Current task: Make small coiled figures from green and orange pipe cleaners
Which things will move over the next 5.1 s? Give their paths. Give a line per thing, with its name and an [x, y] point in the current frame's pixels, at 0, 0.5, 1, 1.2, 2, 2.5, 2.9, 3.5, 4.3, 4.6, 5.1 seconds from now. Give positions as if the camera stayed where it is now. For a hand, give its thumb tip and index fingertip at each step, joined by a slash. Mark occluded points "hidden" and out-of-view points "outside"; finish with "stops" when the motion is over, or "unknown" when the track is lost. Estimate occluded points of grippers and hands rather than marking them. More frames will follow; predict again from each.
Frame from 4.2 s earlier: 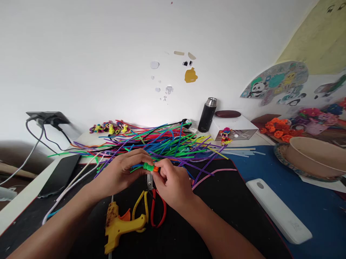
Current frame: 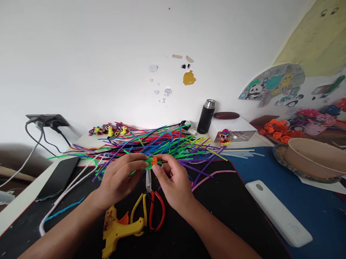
green and orange coiled pipe cleaner figure: [152, 162] [152, 160] [150, 164] [151, 164] [151, 163] [152, 165] [152, 165] [152, 163] [140, 152] [120, 137] [106, 134]
left hand: [142, 166]/[147, 167] [146, 168]/[150, 150] [147, 170]/[151, 160] [149, 168]/[152, 161] [150, 166]/[153, 158] [151, 167]/[152, 163] [151, 169]/[151, 164] [149, 167]/[149, 162] [145, 157]/[143, 151] [124, 139]/[122, 136] [107, 137]/[112, 133]
right hand: [152, 165]/[153, 161] [158, 157]/[159, 164] [157, 157]/[162, 172] [157, 157]/[162, 173] [157, 157]/[159, 172] [157, 158]/[162, 173] [157, 158]/[160, 173] [160, 154]/[163, 178] [158, 157]/[161, 164] [151, 166]/[155, 173] [144, 164]/[144, 162]

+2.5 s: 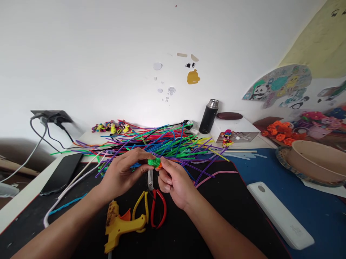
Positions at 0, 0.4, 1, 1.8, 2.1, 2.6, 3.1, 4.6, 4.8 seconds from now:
green and orange coiled pipe cleaner figure: [155, 163] [155, 164] [155, 161] [143, 150] [124, 135] [110, 131] [92, 126] [133, 161] [137, 157]
straight green pipe cleaner: hidden hidden hidden hidden [146, 157] [142, 155] [141, 153] [145, 198] [142, 196]
left hand: [154, 166]/[155, 161] [153, 167]/[154, 162] [152, 166]/[152, 160] [148, 155]/[146, 149] [128, 137]/[126, 134] [111, 134]/[117, 130] [89, 128]/[103, 127] [129, 159]/[144, 159] [136, 156]/[145, 159]
right hand: [160, 156]/[164, 171] [161, 156]/[162, 171] [164, 153]/[165, 177] [161, 156]/[164, 163] [153, 165]/[157, 171] [146, 162]/[146, 160] [144, 156]/[145, 156] [140, 172]/[145, 181] [138, 172]/[144, 180]

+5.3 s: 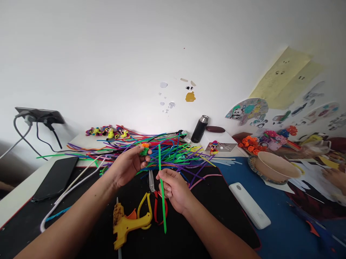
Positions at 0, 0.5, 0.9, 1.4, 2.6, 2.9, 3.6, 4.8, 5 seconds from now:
green and orange coiled pipe cleaner figure: [145, 148] [156, 156] [153, 152] [132, 138] [143, 149] [151, 156] [155, 158] stops
straight green pipe cleaner: [162, 189] [157, 192] [152, 185] [138, 169] [135, 178] [143, 187] stops
yellow hot glue gun: [126, 224] [126, 224] [126, 224] [124, 224] [166, 156] [169, 158] stops
left hand: [147, 148]/[147, 147] [158, 154]/[161, 156] [155, 153]/[158, 154] [134, 137]/[140, 137] [146, 149]/[144, 154] [155, 156]/[152, 162] [158, 156]/[155, 163] [159, 158]/[153, 166] [160, 158]/[152, 166]
right hand: [159, 170]/[158, 180] [152, 174]/[153, 183] [152, 174]/[149, 186] [123, 241]/[126, 213] [166, 154]/[158, 160] [169, 156]/[161, 166] [169, 156]/[165, 171] stops

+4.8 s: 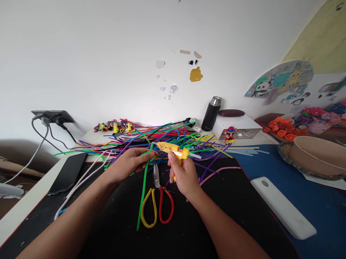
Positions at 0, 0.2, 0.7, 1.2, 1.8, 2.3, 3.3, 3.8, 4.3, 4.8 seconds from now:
right hand: [169, 150]/[168, 167] [168, 151]/[169, 168] [169, 151]/[169, 168] [168, 151]/[169, 169] [168, 152]/[170, 170] [168, 151]/[171, 169] [167, 152]/[171, 170] [168, 152]/[171, 170] [166, 155]/[170, 174] [166, 153]/[171, 173]

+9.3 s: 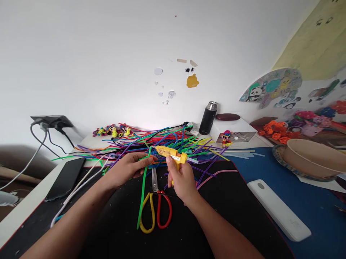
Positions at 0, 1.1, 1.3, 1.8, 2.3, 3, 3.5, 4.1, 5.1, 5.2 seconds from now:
green and orange coiled pipe cleaner figure: [154, 159] [153, 158] [150, 155] [151, 156] [151, 156] [152, 157] [153, 157] [98, 128] [135, 144] [137, 145]
straight green pipe cleaner: [143, 188] [143, 188] [141, 190] [142, 191] [142, 192] [142, 192] [142, 193] [106, 156] [131, 183] [132, 184]
yellow hot glue gun: [172, 155] [174, 153] [171, 155] [170, 156] [170, 157] [171, 157] [171, 156] [159, 165] [116, 224] [116, 226]
left hand: [157, 158]/[153, 166] [157, 159]/[154, 165] [152, 155]/[152, 161] [155, 156]/[151, 164] [154, 156]/[148, 164] [155, 157]/[153, 165] [156, 158]/[154, 165] [98, 125]/[107, 128] [137, 145]/[143, 149] [139, 145]/[144, 151]
right hand: [166, 156]/[169, 174] [168, 153]/[166, 166] [166, 156]/[164, 166] [164, 157]/[163, 169] [164, 158]/[163, 171] [164, 157]/[164, 171] [165, 157]/[164, 170] [155, 168]/[157, 179] [124, 230]/[132, 216] [127, 217]/[132, 211]

